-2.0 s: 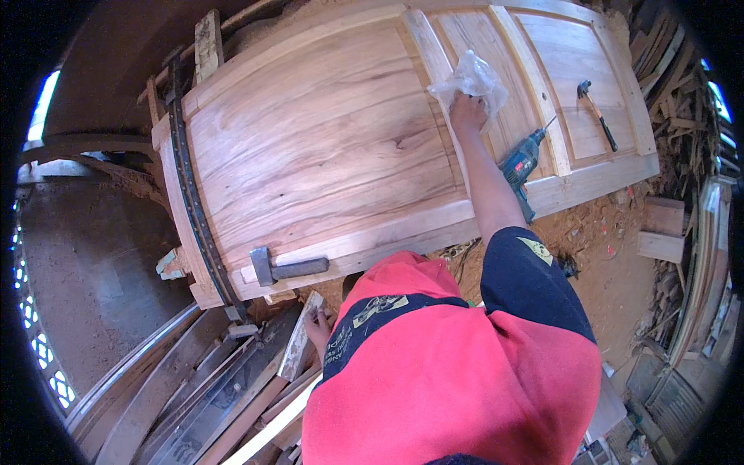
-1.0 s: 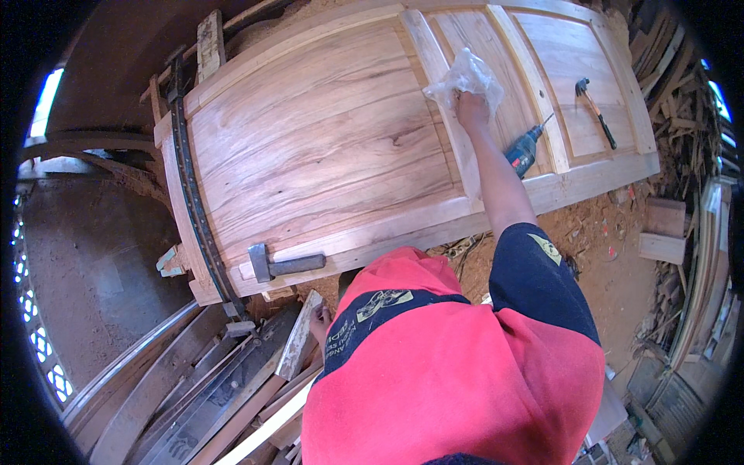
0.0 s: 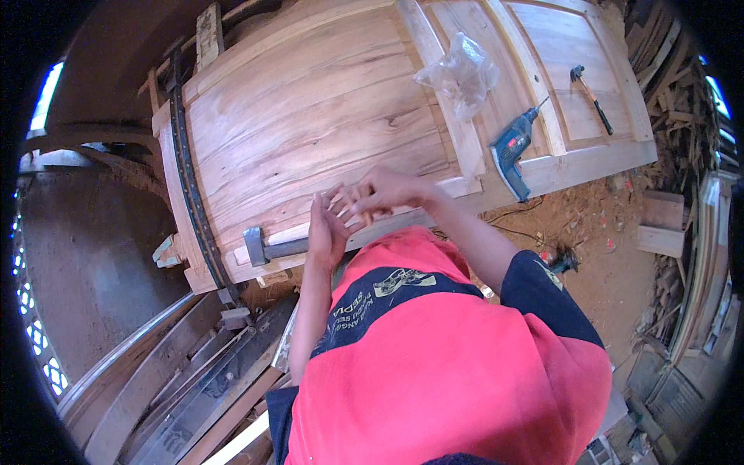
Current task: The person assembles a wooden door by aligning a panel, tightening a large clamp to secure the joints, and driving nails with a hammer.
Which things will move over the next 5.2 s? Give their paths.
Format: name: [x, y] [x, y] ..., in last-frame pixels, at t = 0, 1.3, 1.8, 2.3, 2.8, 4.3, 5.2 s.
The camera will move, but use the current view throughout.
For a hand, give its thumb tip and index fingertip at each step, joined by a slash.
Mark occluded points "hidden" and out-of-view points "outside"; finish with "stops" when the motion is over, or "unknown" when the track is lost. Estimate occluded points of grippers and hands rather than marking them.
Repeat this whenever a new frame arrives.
claw hammer with orange and black handle: [592, 98] [592, 98] [592, 98] [592, 98] [592, 98] [513, 39] [229, 231]
bunch of small wooden pegs: [358, 207] [330, 200] [320, 232] [320, 258] [373, 220] [253, 283] [210, 271]
left hand: [320, 197]/[343, 190] [338, 196]/[340, 194] [307, 218]/[317, 193] [301, 250]/[320, 220] [372, 195]/[374, 189] [249, 276]/[249, 274] [207, 270]/[206, 265]
right hand: [357, 207]/[365, 210] [351, 198]/[350, 201] [349, 206]/[347, 203] [354, 241]/[353, 244] [439, 175]/[440, 169] [511, 75]/[509, 83] [240, 258]/[245, 249]

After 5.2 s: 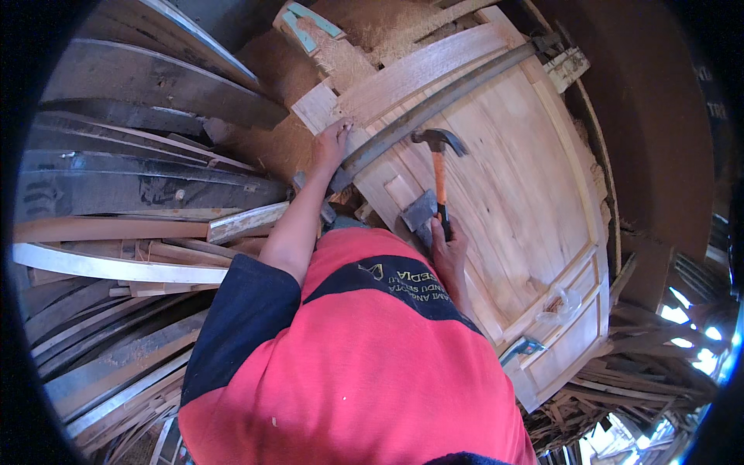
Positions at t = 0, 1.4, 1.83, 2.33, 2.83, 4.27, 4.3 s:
claw hammer with orange and black handle: [439, 180] [399, 121] [395, 125] [404, 125] [406, 133] [390, 117] [391, 117]
bunch of small wooden pegs: [345, 128] [302, 144] [296, 133] [291, 123] [312, 106] hidden hidden
left hand: [348, 126]/[349, 119] [296, 127]/[302, 126] [283, 126]/[289, 120] [291, 119]/[291, 118] [319, 108]/[320, 109] [343, 111]/[341, 108] [343, 111]/[341, 108]
right hand: [435, 222]/[437, 217] [411, 165]/[415, 166] [406, 170]/[412, 167] [407, 169]/[415, 168] [409, 177]/[418, 176] [394, 165]/[402, 156] [392, 164]/[399, 156]

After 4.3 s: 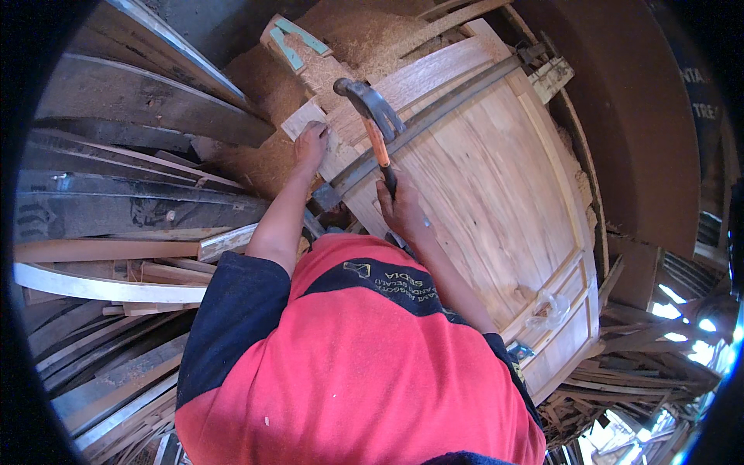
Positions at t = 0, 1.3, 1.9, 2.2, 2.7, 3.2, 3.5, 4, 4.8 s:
claw hammer with orange and black handle: [377, 139] [372, 121] [417, 162] [374, 137] [483, 173] [473, 192] [478, 177] [524, 66] [551, 65]
bunch of small wooden pegs: hidden [272, 153] [272, 159] [277, 148] [394, 91] [482, 44] [486, 47] [489, 46] [483, 40]
left hand: [328, 130]/[326, 127] [276, 153]/[270, 146] [268, 157]/[274, 152] [275, 150]/[275, 141] [408, 93]/[409, 87] [487, 45]/[484, 42] [492, 48]/[487, 43] [492, 49]/[488, 44] [486, 42]/[485, 35]
right hand: [378, 185]/[386, 177] [382, 173]/[387, 168] [374, 178]/[381, 171] [390, 181]/[399, 177] [468, 199]/[464, 206] [460, 210]/[459, 213] [465, 194]/[464, 200] [515, 89]/[513, 96] [530, 81]/[526, 85]

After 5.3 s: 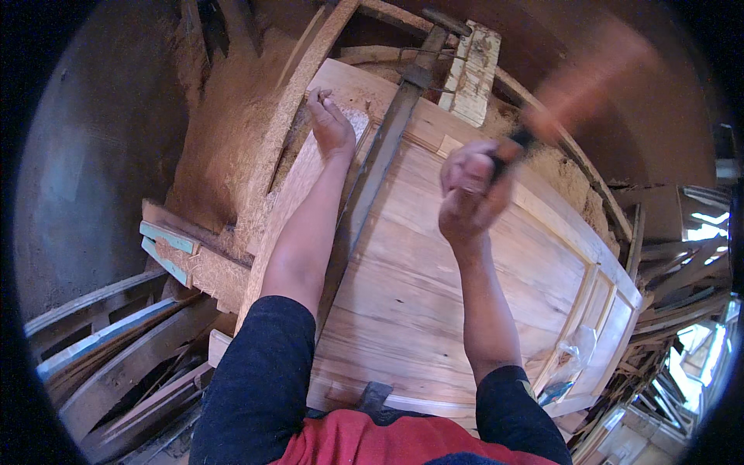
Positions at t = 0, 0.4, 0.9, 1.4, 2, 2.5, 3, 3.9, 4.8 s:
claw hammer with orange and black handle: [556, 107] [517, 107] [483, 116] [392, 130] [381, 108] [377, 118] [380, 99] [440, 75] [393, 107]
bunch of small wooden pegs: [322, 95] [320, 99] [335, 103] [339, 100] [349, 93] hidden hidden hidden hidden
left hand: [329, 100]/[320, 88] [330, 98]/[320, 93] [344, 97]/[336, 94] [347, 96]/[340, 90] [351, 94]/[346, 88] [330, 102]/[322, 94] [332, 104]/[324, 99] stops
right hand: [448, 159]/[452, 154] [447, 167]/[451, 162] [432, 172]/[437, 171] [410, 191]/[418, 194] [393, 157]/[401, 165] [398, 161]/[408, 160] [399, 149]/[411, 151] [419, 145]/[420, 142] [402, 156]/[409, 160]

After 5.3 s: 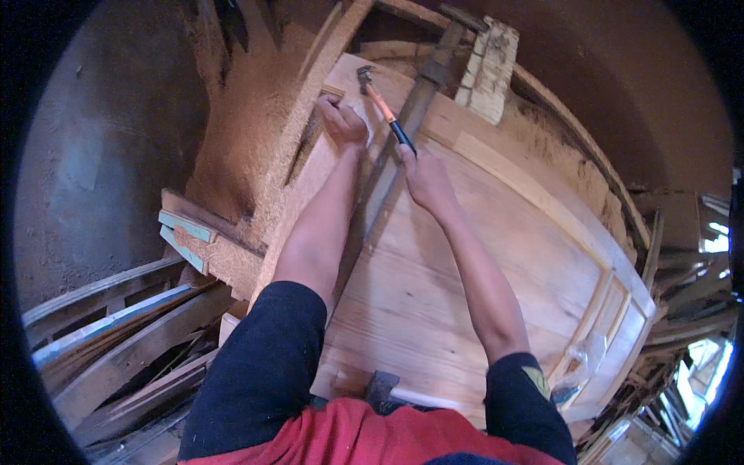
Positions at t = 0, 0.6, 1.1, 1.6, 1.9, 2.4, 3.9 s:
claw hammer with orange and black handle: [384, 109] [472, 165] [458, 356] [458, 345] [454, 348] [443, 365] [441, 372]
long metal bar clamp: [377, 192] [377, 192] [377, 192] [377, 192] [335, 257] [331, 256] [325, 295]
left hand: [346, 106]/[338, 101] [351, 99]/[346, 97] [214, 223]/[234, 221] [272, 383]/[273, 375] [273, 359]/[277, 350] [288, 376]/[297, 373] [267, 378]/[289, 376]
right hand: [408, 148]/[416, 153] [464, 227]/[454, 241] [453, 384]/[464, 382] [451, 369]/[463, 364] [452, 377]/[465, 370] [430, 388]/[444, 381] [427, 422]/[442, 416]

